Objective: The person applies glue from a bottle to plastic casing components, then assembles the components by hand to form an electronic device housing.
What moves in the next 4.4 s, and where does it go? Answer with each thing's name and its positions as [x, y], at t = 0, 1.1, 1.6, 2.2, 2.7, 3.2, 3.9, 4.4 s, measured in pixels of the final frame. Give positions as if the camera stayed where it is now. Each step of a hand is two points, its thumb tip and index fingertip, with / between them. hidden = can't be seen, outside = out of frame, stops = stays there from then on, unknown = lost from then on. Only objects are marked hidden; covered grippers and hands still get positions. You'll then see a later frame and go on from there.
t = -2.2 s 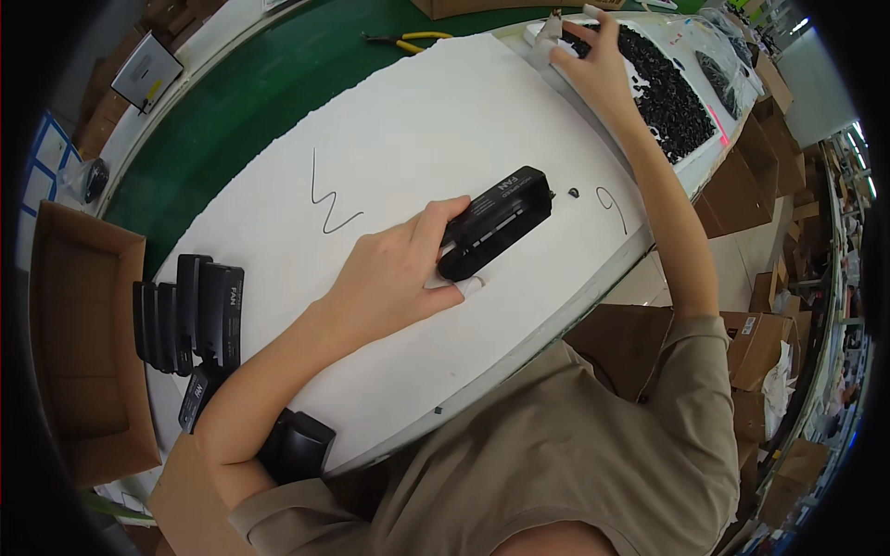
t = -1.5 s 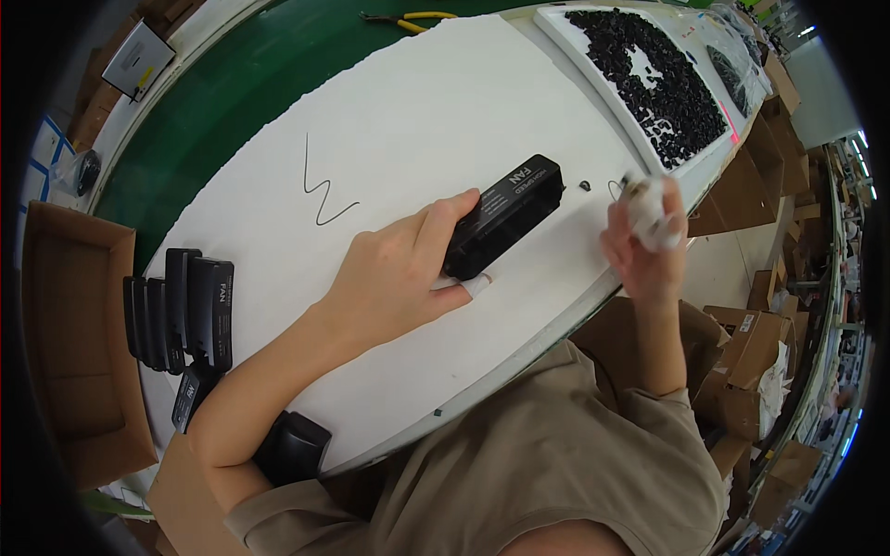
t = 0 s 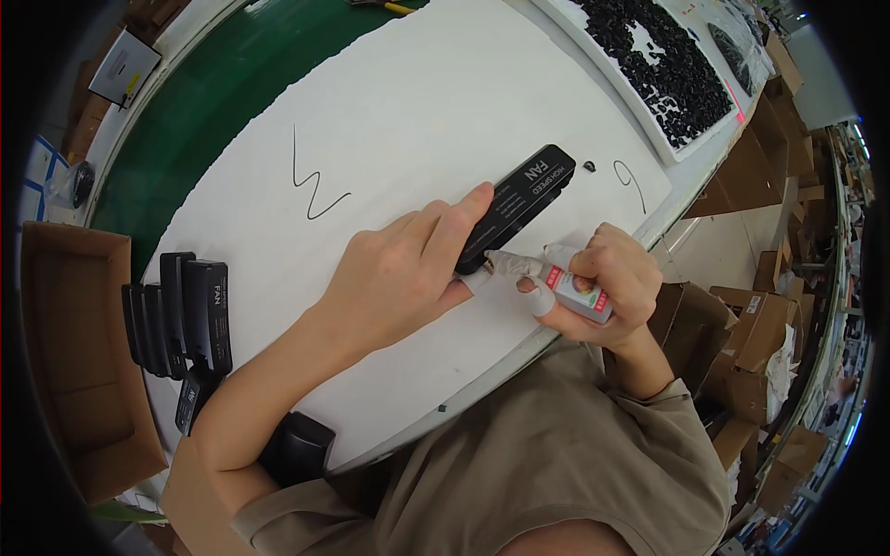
black plastic fan casing: [515, 206] [506, 206] [501, 203] [493, 186] stops
small white glue bottle: [563, 285] [559, 286] [641, 242] [662, 115] [588, 72] [599, 68] [598, 53] outside
left hand: [453, 274]/[484, 184] [457, 273]/[475, 183] [470, 267]/[464, 179] [464, 252]/[453, 167] [455, 249]/[439, 155] [444, 252]/[436, 151] [454, 250]/[437, 152] [453, 251]/[441, 155]
right hand: [524, 290]/[574, 277] [518, 292]/[569, 285] [638, 231]/[627, 214] [657, 138]/[636, 109] [585, 97]/[584, 66] [583, 95]/[591, 66] [578, 65]/[582, 44] outside

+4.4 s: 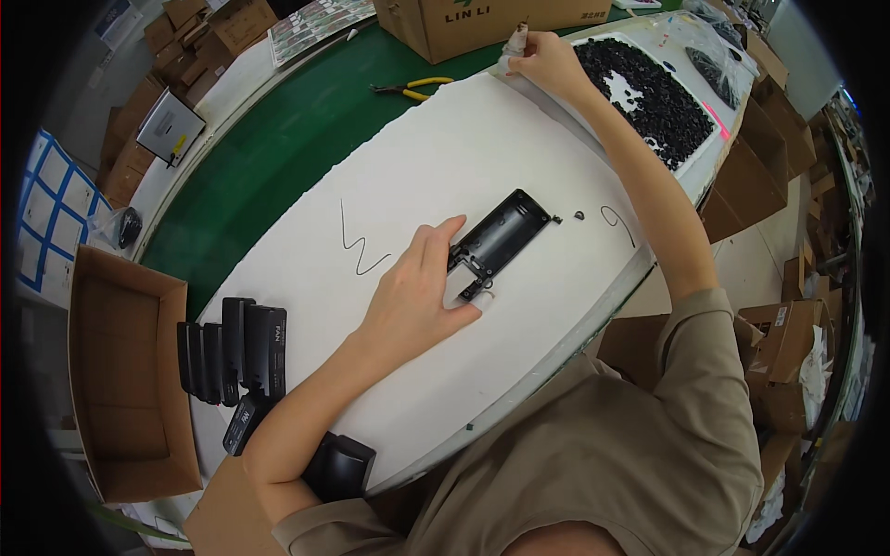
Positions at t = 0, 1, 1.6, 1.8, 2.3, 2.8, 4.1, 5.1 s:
black plastic fan casing: [496, 240] [499, 239] [500, 237] [500, 237] [418, 159] [236, 194] stops
black plastic fan casing: [266, 349] [266, 349] [266, 349] [266, 349] [266, 349] [266, 349] [503, 249] [505, 254]
black plastic fan casing: [236, 341] [236, 341] [236, 341] [236, 341] [236, 341] [236, 341] [446, 262] [426, 228]
left hand: [474, 297]/[458, 219] [473, 296]/[458, 219] [472, 308]/[452, 215] [489, 310]/[478, 207] [392, 185]/[401, 147] [211, 228]/[242, 178] [492, 215]/[466, 170] [476, 325]/[465, 315]
right hand: [510, 64]/[516, 54] [577, 119]/[574, 99] [584, 213]/[585, 207] [583, 200]/[587, 201] [607, 190]/[600, 180] [598, 181]/[594, 179] [599, 192]/[592, 185] [599, 207]/[596, 197]

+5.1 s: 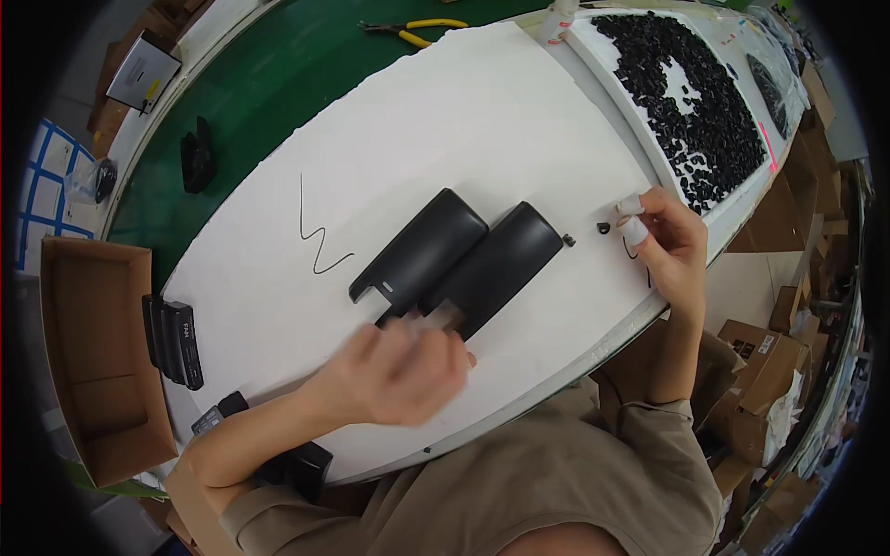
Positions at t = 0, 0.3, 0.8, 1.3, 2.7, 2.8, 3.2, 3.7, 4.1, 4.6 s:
small white glue bottle: [559, 19] [559, 19] [559, 19] [559, 19] [559, 19] [559, 19] [552, 12] [518, 7] [645, 156] [624, 313]
black plastic fan casing: [498, 270] [495, 266] [445, 293] [454, 314] [464, 311] stops
small black plastic button: [604, 227] [604, 227] [599, 222] [597, 221] [582, 234] stops
left hand: [449, 352]/[438, 340] [444, 337]/[436, 317] [386, 350]/[401, 308] [425, 359]/[457, 260] [426, 358]/[438, 296] stops
right hand: [623, 224]/[623, 211] [613, 243]/[616, 218] [615, 240]/[610, 213] [608, 230]/[606, 207] [584, 298]/[568, 262] [619, 167]/[624, 129] [559, 14]/outside [520, 13]/outside [645, 150]/[628, 116] [618, 276]/[608, 268]

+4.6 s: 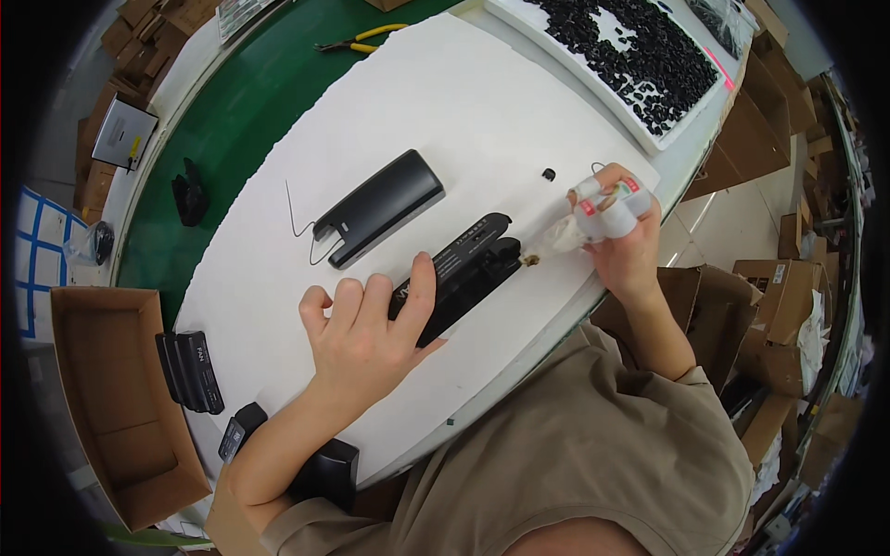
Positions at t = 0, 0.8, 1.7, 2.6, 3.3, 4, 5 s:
small white glue bottle: [598, 218] [575, 233] [662, 144] [616, 93] [621, 97] [567, 43] [567, 45]
black plastic fan casing: [459, 275] [459, 283] [503, 276] [498, 248] stops
left hand: [430, 331]/[424, 262] [436, 317]/[416, 275] [501, 401]/[509, 315] [428, 319]/[439, 290] [430, 323]/[438, 293] [480, 381]/[490, 300] [472, 396]/[459, 394]
right hand: [591, 201]/[582, 198] [544, 236]/[557, 220] [687, 169]/[650, 127] [612, 110]/[623, 80] [605, 112]/[614, 88] [550, 63]/[570, 51] [557, 68]/[569, 55]

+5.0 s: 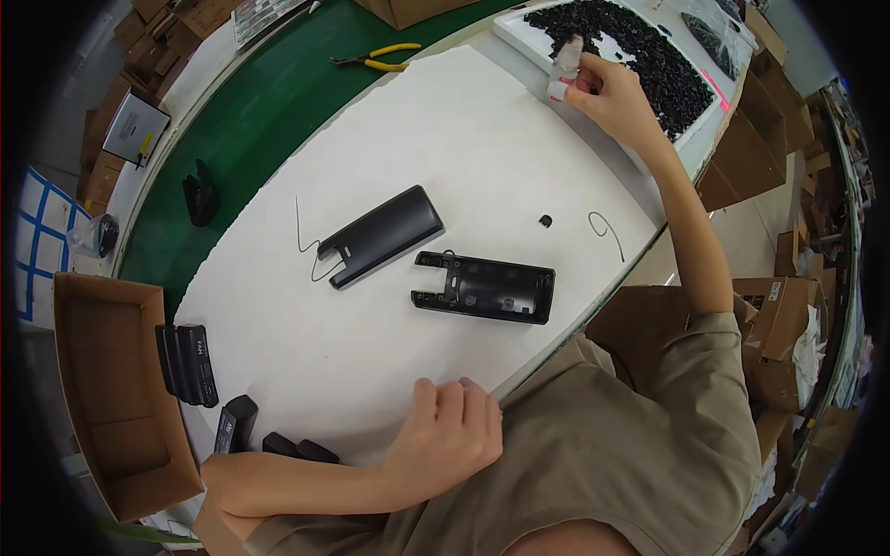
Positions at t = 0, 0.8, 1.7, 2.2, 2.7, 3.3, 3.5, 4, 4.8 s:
black plastic fan casing: [488, 288] [485, 291] [487, 267] [486, 263] [489, 267] [478, 254] [456, 256] [470, 277] [476, 236]
left hand: [466, 403]/[453, 400] [409, 338]/[411, 316] [429, 331]/[430, 325] [431, 327]/[418, 345] [431, 324]/[420, 341] [430, 337]/[430, 326] [428, 328]/[422, 306] [440, 239]/[439, 221] [515, 170]/[511, 147]
right hand: [555, 91]/[567, 79] [587, 198]/[578, 166] [581, 236]/[574, 210] [496, 322]/[489, 312] [497, 324]/[485, 307] [491, 314]/[469, 290] [517, 295]/[484, 241] [524, 278]/[476, 204] [532, 228]/[500, 188]

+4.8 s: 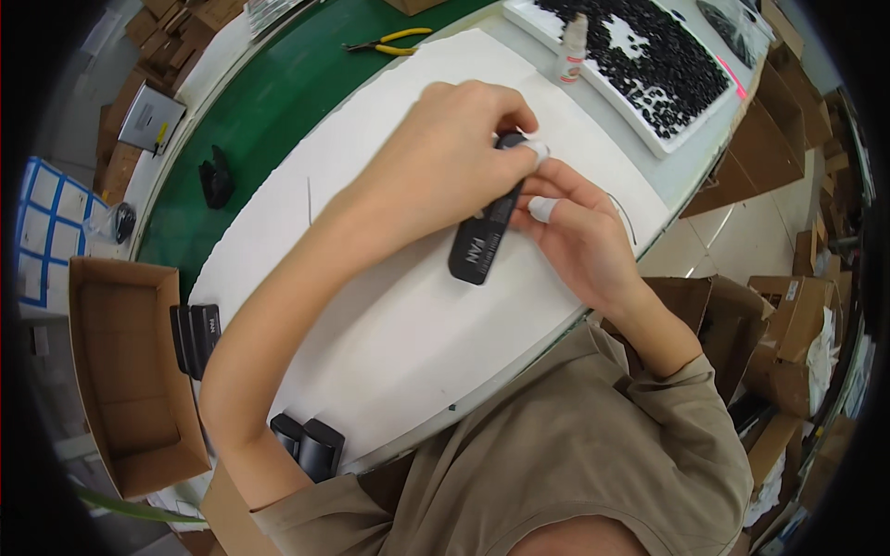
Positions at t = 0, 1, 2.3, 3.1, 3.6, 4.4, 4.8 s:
small white glue bottle: [573, 49] [573, 49] [573, 49] [573, 49] [573, 49] [575, 50] [619, 106]
black plastic fan casing: [488, 215] [454, 255] [468, 261] stops
left hand: [524, 147]/[521, 125] [402, 334]/[411, 312] [417, 309]/[408, 324] stops
right hand: [543, 206]/[510, 166] [548, 188]/[539, 168] [539, 220]/[529, 188] [482, 312]/[455, 296] [490, 317]/[461, 298] [574, 60]/[619, 0] [624, 100]/[616, 67]

